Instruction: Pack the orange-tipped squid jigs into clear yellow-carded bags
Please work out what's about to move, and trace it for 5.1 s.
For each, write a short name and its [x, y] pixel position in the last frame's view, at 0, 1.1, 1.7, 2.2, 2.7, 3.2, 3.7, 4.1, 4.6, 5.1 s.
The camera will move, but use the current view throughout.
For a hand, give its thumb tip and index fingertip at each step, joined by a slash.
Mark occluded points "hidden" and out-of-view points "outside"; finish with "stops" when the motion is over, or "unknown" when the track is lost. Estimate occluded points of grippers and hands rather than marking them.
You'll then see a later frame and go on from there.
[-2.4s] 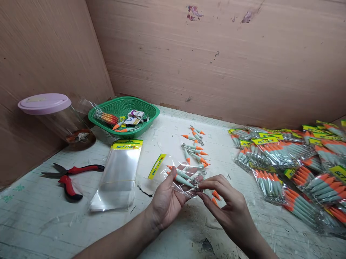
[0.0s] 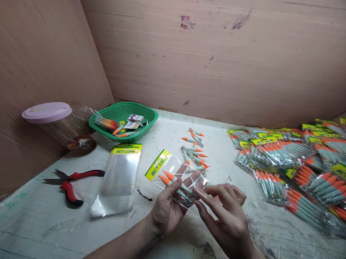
clear yellow-carded bag of squid jigs: [174, 180] [180, 181] [183, 177] [164, 162] [168, 166] [171, 171] [178, 180] [186, 183] [164, 164] [166, 166]
orange-tipped squid jig: [177, 183] [179, 182] [185, 182] [164, 162] [167, 166] [170, 169] [179, 177] [187, 185] [163, 164] [164, 167]
orange-tipped squid jig: [210, 199] [210, 199] [210, 195] [204, 201] [212, 202] [222, 209] [200, 209] [193, 184] [167, 160] [168, 163]
orange-tipped squid jig: hidden [196, 195] [196, 195] [196, 195] [196, 195] [196, 195] [194, 197] [193, 198] [192, 199] [209, 200]
left hand: [180, 177]/[184, 166] [177, 174]/[181, 171] [180, 175]/[183, 165] [160, 158]/[166, 152] [163, 161]/[169, 157] [167, 164]/[172, 160] [179, 172]/[181, 169] [185, 178]/[191, 174] [164, 159]/[167, 154] [166, 161]/[169, 157]
right hand: [203, 198]/[197, 192] [229, 196]/[225, 185] [212, 201]/[212, 204] [213, 206]/[204, 202] [207, 218]/[204, 213] [234, 248]/[233, 235] [216, 244]/[204, 232] [217, 219]/[203, 200] [198, 198]/[197, 197] [224, 219]/[217, 207]

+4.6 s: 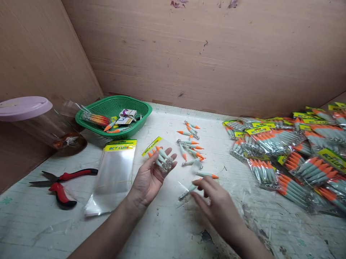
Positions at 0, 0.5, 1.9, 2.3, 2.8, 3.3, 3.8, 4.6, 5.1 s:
clear yellow-carded bag of squid jigs: [160, 158] [161, 160] [180, 174] [164, 161] [164, 161] [173, 169] [181, 177] [184, 181] [184, 182]
orange-tipped squid jig: [159, 158] [160, 161] [176, 177] [163, 163] [162, 164] [171, 171] [179, 180] [181, 183] [181, 185]
orange-tipped squid jig: [163, 154] [164, 157] [181, 174] [166, 159] [165, 159] [175, 167] [184, 176] [187, 181] [187, 182]
orange-tipped squid jig: [189, 191] [206, 190] [190, 171] [169, 154] [168, 154] [179, 163] [188, 172] [191, 178] [191, 179]
orange-tipped squid jig: [207, 175] [207, 175] [207, 175] [207, 176] [206, 178] [207, 201] [200, 185] [200, 186] [199, 183]
left hand: [159, 153]/[162, 148] [162, 155]/[165, 151] [184, 171]/[189, 166] [165, 157]/[168, 151] [164, 157]/[165, 151] [177, 165]/[180, 161] [185, 172]/[189, 168] [187, 176]/[190, 171] [189, 178]/[192, 172]
right hand: [195, 190]/[194, 188] [221, 207]/[214, 196] [209, 191]/[208, 199] [220, 178]/[219, 178] [201, 189]/[199, 191] [229, 237]/[222, 226] [217, 209]/[211, 208] [212, 211]/[209, 213] [216, 207]/[215, 202]

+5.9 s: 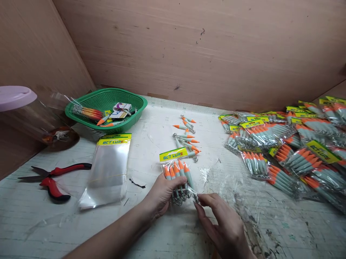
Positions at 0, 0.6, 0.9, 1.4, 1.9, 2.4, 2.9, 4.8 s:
clear yellow-carded bag of squid jigs: [178, 176] [174, 173] [181, 183] [184, 190] [185, 191] [183, 190] [185, 192] [184, 202]
left hand: [190, 177]/[185, 173] [175, 173]/[163, 151] [177, 185]/[173, 162] [182, 217]/[191, 188] [182, 219]/[192, 190] [180, 217]/[192, 192] [169, 224]/[184, 196] [178, 256]/outside
right hand: [202, 207]/[197, 200] [206, 208]/[203, 211] [203, 205]/[197, 211] [205, 215]/[202, 224] [205, 215]/[203, 225] [198, 211]/[195, 217] [205, 221]/[201, 223] unknown

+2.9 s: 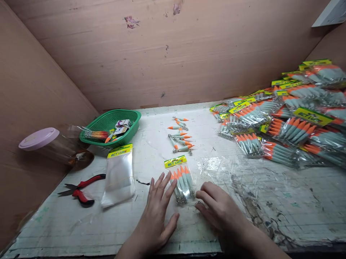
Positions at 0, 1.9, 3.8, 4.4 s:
clear yellow-carded bag of squid jigs: [180, 180] [180, 188] stops
left hand: [171, 208]/[178, 182] [180, 230]/[181, 234] [175, 224]/[180, 228] [179, 218]/[188, 198]

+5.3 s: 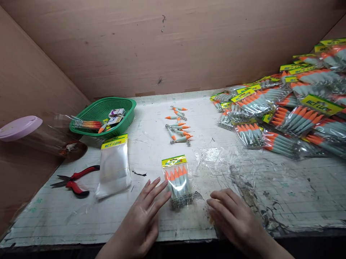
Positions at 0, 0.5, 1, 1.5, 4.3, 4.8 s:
clear yellow-carded bag of squid jigs: [178, 181] [180, 186] [179, 185] [180, 187] [206, 107] [206, 107]
left hand: [155, 215]/[173, 193] [176, 225]/[182, 224] [174, 222]/[180, 222] [169, 226]/[177, 222] [100, 177]/[97, 176] [97, 160]/[98, 163]
right hand: [211, 210]/[204, 204] [210, 224]/[198, 220] [196, 218]/[191, 213] [198, 218]/[192, 222] [207, 148]/[208, 142] unknown

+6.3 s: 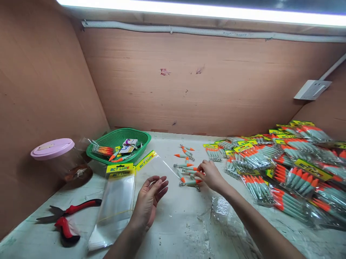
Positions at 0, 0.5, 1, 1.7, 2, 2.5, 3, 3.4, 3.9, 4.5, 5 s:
clear yellow-carded bag: [156, 175] [156, 186] [162, 196] [170, 198] [175, 192] [177, 192] [156, 186] [157, 185] [162, 190] stops
orange-tipped squid jig: [192, 183] [210, 196] [211, 193] [186, 205] [179, 207] [173, 197] [152, 185] [153, 187] [160, 191] stops
orange-tipped squid jig: hidden [193, 198] [193, 198] [193, 198] [193, 198] [193, 198] [193, 198] [202, 197] [197, 235] [188, 229] [199, 221]
left hand: [163, 180]/[157, 178] [162, 185]/[159, 178] [167, 187]/[164, 183] [178, 194]/[178, 190] [172, 190]/[182, 189] [182, 202]/[189, 191] [155, 180]/[161, 173] [154, 178]/[161, 173] [162, 182]/[167, 179] [160, 181]/[165, 177] [162, 182]/[167, 179]
right hand: [196, 173]/[198, 175] [217, 193]/[213, 192] [207, 199]/[209, 202] [199, 228]/[190, 222] [199, 226]/[191, 222] [198, 235]/[183, 218] [198, 211]/[197, 205] [207, 216]/[203, 207] [215, 241]/[210, 235] [197, 252]/[189, 237] outside/[207, 245]

